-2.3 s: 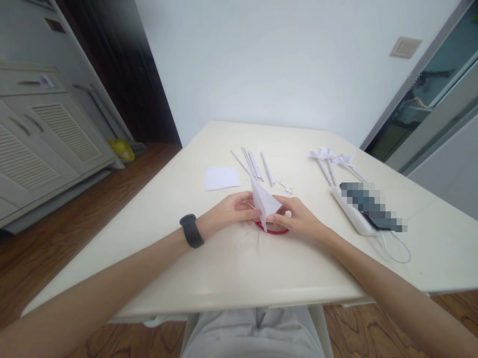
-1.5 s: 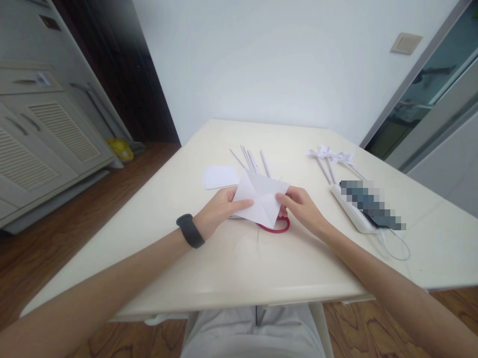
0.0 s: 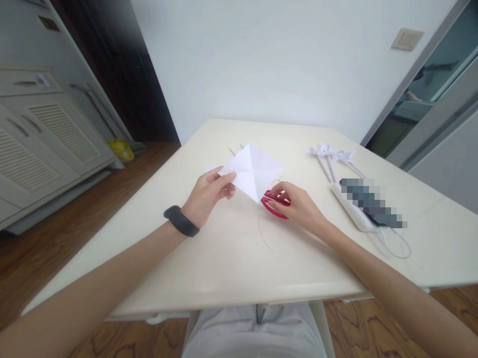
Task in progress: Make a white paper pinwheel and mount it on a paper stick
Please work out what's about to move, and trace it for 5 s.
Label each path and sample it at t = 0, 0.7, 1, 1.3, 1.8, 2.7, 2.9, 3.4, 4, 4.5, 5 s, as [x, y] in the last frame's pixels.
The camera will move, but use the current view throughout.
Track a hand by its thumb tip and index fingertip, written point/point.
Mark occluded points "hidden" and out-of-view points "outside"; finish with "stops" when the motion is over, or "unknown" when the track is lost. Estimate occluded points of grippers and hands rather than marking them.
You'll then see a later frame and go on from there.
creased white paper square: [252, 172] [259, 180] [258, 181] [263, 185] [261, 185] [226, 147] [231, 152] [236, 169] stops
red-handled scissors: [269, 200] [287, 188] [289, 184] [292, 183] [291, 182] [269, 191] [265, 202] [259, 206] stops
left hand: [238, 175]/[239, 178] [246, 183]/[241, 197] [246, 184]/[241, 197] [253, 191]/[249, 201] [258, 202]/[251, 217] [225, 167]/[218, 188] [228, 172]/[222, 194] [237, 185]/[226, 207] stops
right hand: [272, 202]/[271, 197] [292, 178]/[286, 189] [290, 179]/[287, 187] [285, 186]/[282, 180] [284, 185]/[280, 180] [290, 192]/[264, 207] [279, 203]/[259, 217] [264, 214]/[251, 218] stops

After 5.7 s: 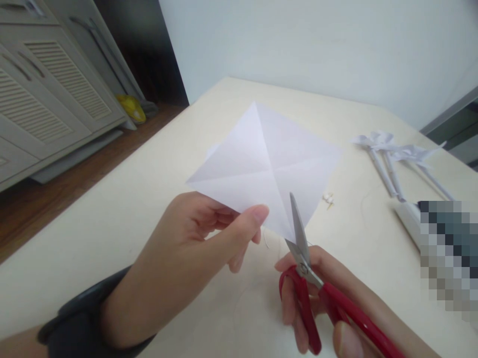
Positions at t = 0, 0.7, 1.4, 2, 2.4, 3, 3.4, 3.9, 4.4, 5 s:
left hand: [261, 211]/[243, 259] [259, 212]/[241, 263] [262, 211]/[242, 262] [263, 214]/[243, 264] [262, 212]/[243, 261] [264, 212]/[243, 262] [269, 233]/[258, 277] [272, 235]/[270, 274] [274, 230]/[270, 269] [276, 230]/[266, 275]
right hand: [348, 330]/[281, 275] [344, 323]/[283, 273] [333, 304]/[283, 272] [321, 308]/[289, 280] [324, 309]/[289, 282] [330, 325]/[294, 281] [328, 330]/[290, 282] [329, 319]/[290, 292] [319, 317]/[296, 295] [317, 306]/[292, 290]

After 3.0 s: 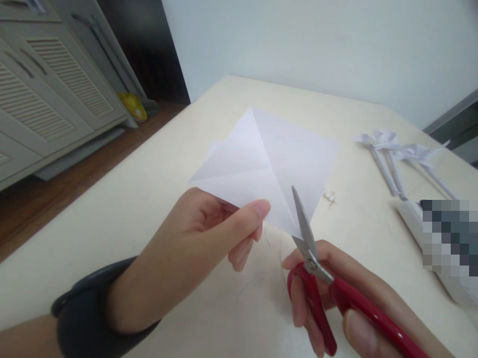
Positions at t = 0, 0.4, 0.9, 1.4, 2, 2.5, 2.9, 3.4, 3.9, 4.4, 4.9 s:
creased white paper square: [270, 168] [265, 169] [266, 169] [267, 166] [267, 166] [272, 160] [267, 178] [282, 173] [289, 174] [276, 184] [279, 180]
red-handled scissors: [318, 273] [318, 273] [319, 274] [320, 277] [316, 276] [314, 270] [321, 282] [338, 313] [338, 320] [339, 322] [335, 328]
left hand: [266, 207]/[246, 255] [272, 228]/[261, 271] [274, 229]/[272, 268] [276, 225]/[272, 263] [279, 224]/[269, 269] [282, 222]/[273, 261] [284, 230]/[279, 264] [301, 247]/[287, 287] [298, 246]/[288, 287] [297, 252]/[282, 305] [290, 243]/[279, 292]
right hand: [332, 317]/[296, 275] [331, 321]/[292, 276] [331, 311]/[292, 286] [321, 309]/[298, 288] [319, 299]/[294, 284] [319, 285]/[294, 276] [327, 292]/[295, 284] [347, 327]/[301, 304] [340, 338]/[302, 310] [356, 336]/[305, 306] [351, 349]/[292, 314]

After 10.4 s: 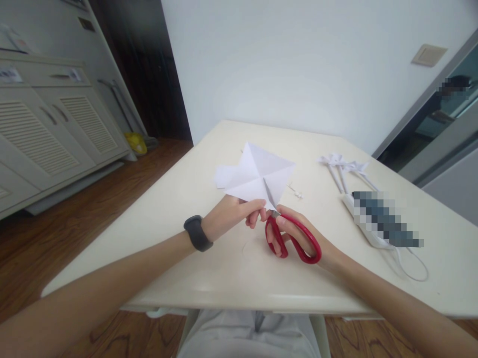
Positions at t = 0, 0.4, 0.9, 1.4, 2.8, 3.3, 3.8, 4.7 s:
right hand: [277, 219]/[272, 227] [278, 219]/[270, 227] [275, 222]/[263, 222] [277, 219]/[264, 225] stops

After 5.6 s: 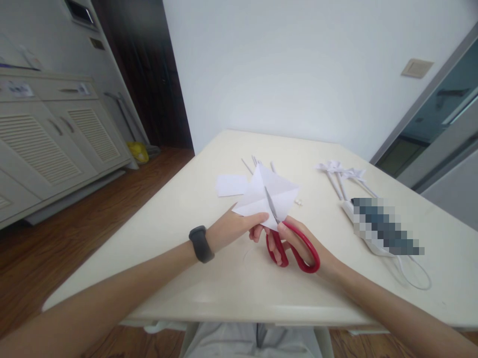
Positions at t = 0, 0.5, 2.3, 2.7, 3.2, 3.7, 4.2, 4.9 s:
creased white paper square: [266, 196] [266, 196] [254, 193] [268, 223] [269, 216] [268, 210] [270, 204] [267, 206]
red-handled scissors: [279, 228] [280, 227] [295, 207] [297, 208] [297, 206] [294, 205] [299, 203] [299, 205]
left hand: [268, 213]/[257, 238] [268, 214]/[257, 239] [249, 205]/[239, 214] [263, 230]/[264, 234] [268, 219]/[273, 217] [265, 213]/[264, 218] [265, 216]/[262, 225] [272, 228]/[264, 240]
right hand: [277, 227]/[265, 233] [277, 227]/[267, 234] [302, 200]/[283, 212] [288, 217]/[281, 212] [286, 217]/[283, 209] [285, 216]/[290, 222] [289, 213]/[292, 218] [286, 212]/[288, 219]

